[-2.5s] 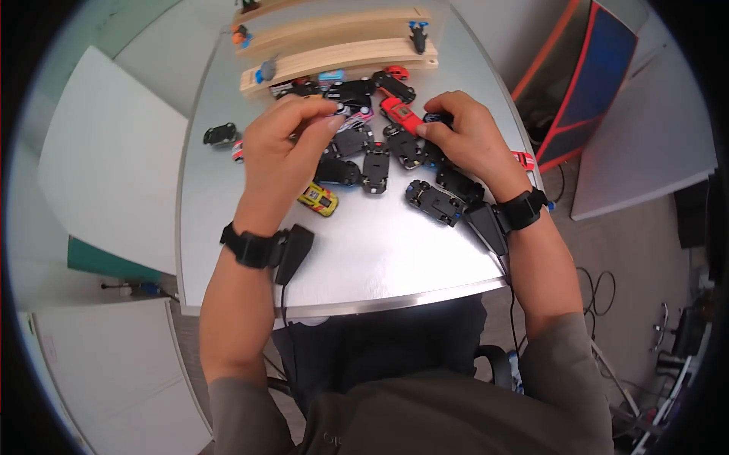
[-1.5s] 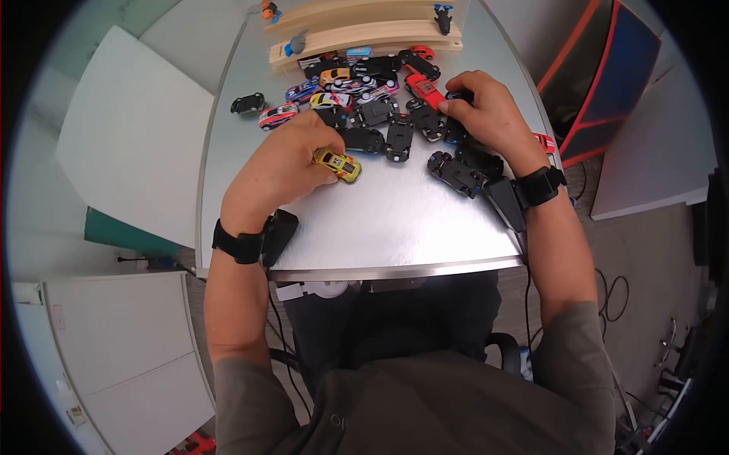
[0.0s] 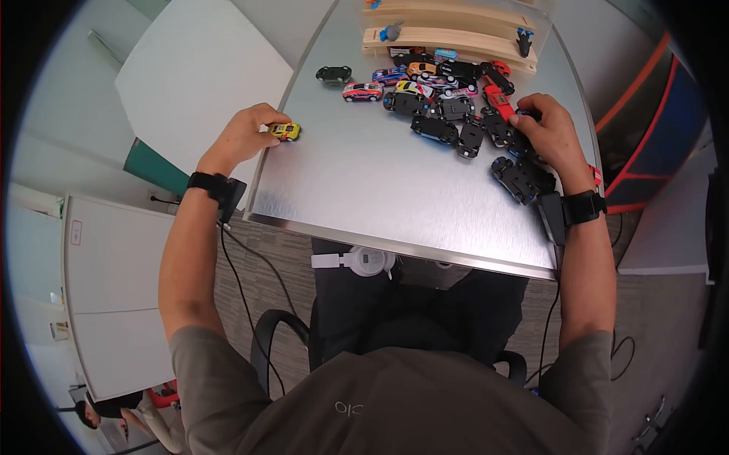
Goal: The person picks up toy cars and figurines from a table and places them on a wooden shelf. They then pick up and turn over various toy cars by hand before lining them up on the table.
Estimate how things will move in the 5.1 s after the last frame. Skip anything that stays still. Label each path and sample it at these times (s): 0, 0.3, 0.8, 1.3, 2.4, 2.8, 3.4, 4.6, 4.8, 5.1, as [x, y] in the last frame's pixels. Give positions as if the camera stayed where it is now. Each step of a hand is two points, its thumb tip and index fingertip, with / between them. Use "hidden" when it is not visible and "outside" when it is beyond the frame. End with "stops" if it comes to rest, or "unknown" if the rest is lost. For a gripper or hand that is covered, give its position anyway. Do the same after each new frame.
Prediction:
red and white toy race car: [363, 92] [363, 92] [363, 92] [363, 92] [363, 92] [349, 100] [317, 128] stops
left hand: [273, 142]/[288, 123] [270, 142]/[287, 123] [281, 136]/[292, 105] [523, 284]/[528, 273] [480, 327]/[480, 317] [484, 331]/[486, 325] stops
right hand: [514, 116]/[522, 106] [515, 116]/[522, 105] [515, 116]/[523, 106] [514, 117]/[522, 106] [381, 99]/[382, 79] [364, 97]/[357, 90] [329, 124]/[325, 119] [319, 134]/[318, 119] stops

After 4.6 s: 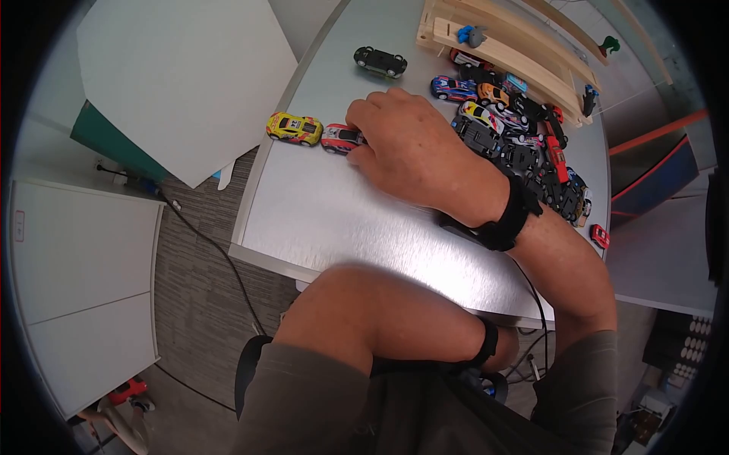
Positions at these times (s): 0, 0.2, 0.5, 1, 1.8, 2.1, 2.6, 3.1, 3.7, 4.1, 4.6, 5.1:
green camouflage toy car: [379, 61] [379, 61] [379, 61] [379, 61] [379, 61] [377, 62] [374, 93] [384, 104] [412, 148] [411, 150] stops
right hand: [361, 151]/[363, 128] [364, 150]/[368, 130] [359, 152]/[362, 128] [319, 145]/[297, 131] [381, 73]/[378, 56] [403, 69]/[401, 57] [395, 93]/[390, 84] [409, 102]/[399, 92] [433, 158]/[428, 140] [430, 162]/[424, 141] [431, 162]/[426, 144] [473, 140]/[464, 115]

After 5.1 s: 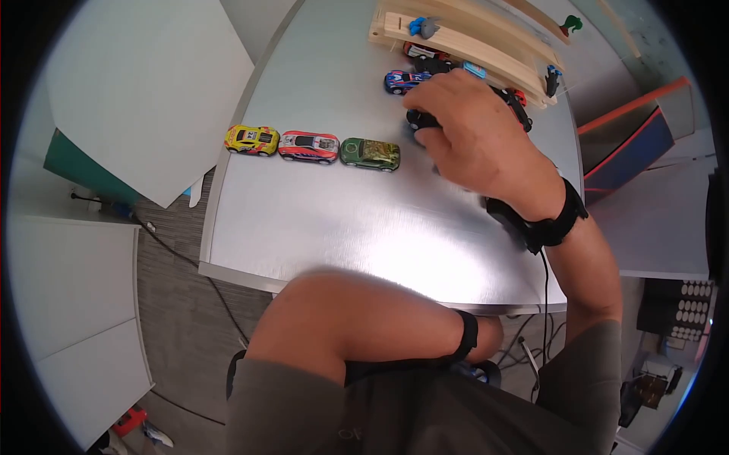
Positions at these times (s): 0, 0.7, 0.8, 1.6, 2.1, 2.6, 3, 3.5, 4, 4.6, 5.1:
blue toy van with striped roof: [424, 121] [423, 120] [425, 123] [435, 170] [436, 162] [287, 128] [277, 130] stops
right hand: [429, 132]/[418, 108] [442, 140]/[438, 114] [446, 143]/[440, 121] [454, 174]/[442, 154] [451, 177]/[447, 149] [306, 133]/[310, 118] [295, 134]/[298, 122] [291, 137]/[292, 126] [290, 138]/[292, 125] [451, 160]/[439, 131] [500, 210]/[481, 187]

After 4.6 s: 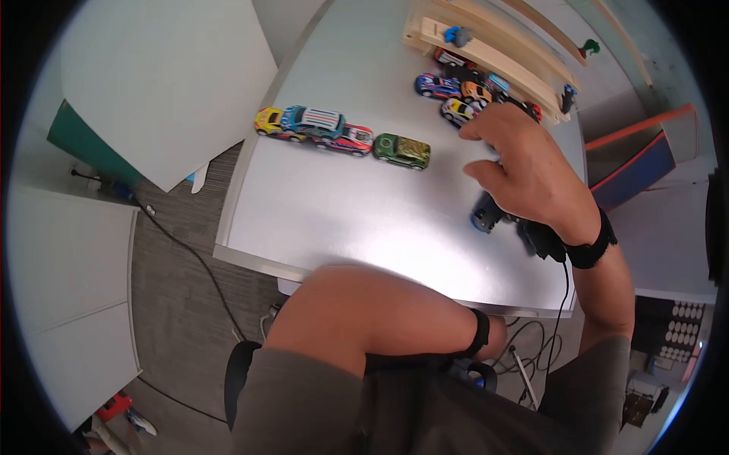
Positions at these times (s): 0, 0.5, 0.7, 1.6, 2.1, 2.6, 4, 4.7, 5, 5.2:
bright blue toy sports car: [487, 212] [494, 212] [489, 208] [443, 207] [421, 186] [375, 128] [379, 133] stops
white toy car with red and blue pattern: hidden hidden hidden hidden hidden hidden [527, 210] [479, 217] [479, 201] [478, 202]
left hand: [470, 353]/[471, 346] [460, 348]/[464, 341] [462, 348]/[466, 341] [466, 346]/[470, 342] [468, 345]/[472, 340] [468, 350]/[471, 347] [455, 348]/[462, 340] [453, 346]/[460, 338] [456, 346]/[463, 344] [462, 344]/[466, 339]
right hand: [480, 163]/[472, 135] [516, 214]/[501, 191] [508, 214]/[501, 194] [474, 228]/[480, 211] [446, 205]/[454, 182] [405, 149]/[413, 127] [536, 222]/[532, 194] [491, 230]/[489, 209] [488, 201]/[495, 181] [483, 217]/[489, 193]

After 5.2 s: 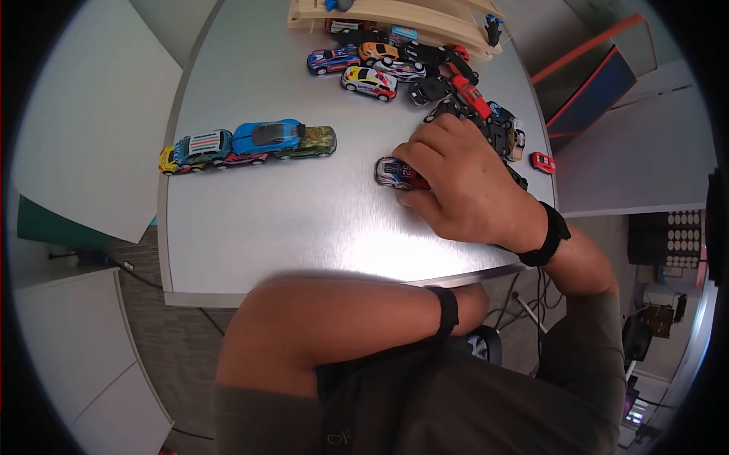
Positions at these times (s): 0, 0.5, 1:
white toy car with red and blue pattern: [401, 174] [362, 144] [362, 143]
right hand: [413, 189]/[410, 161] [375, 159]/[374, 136] [375, 157]/[372, 134]

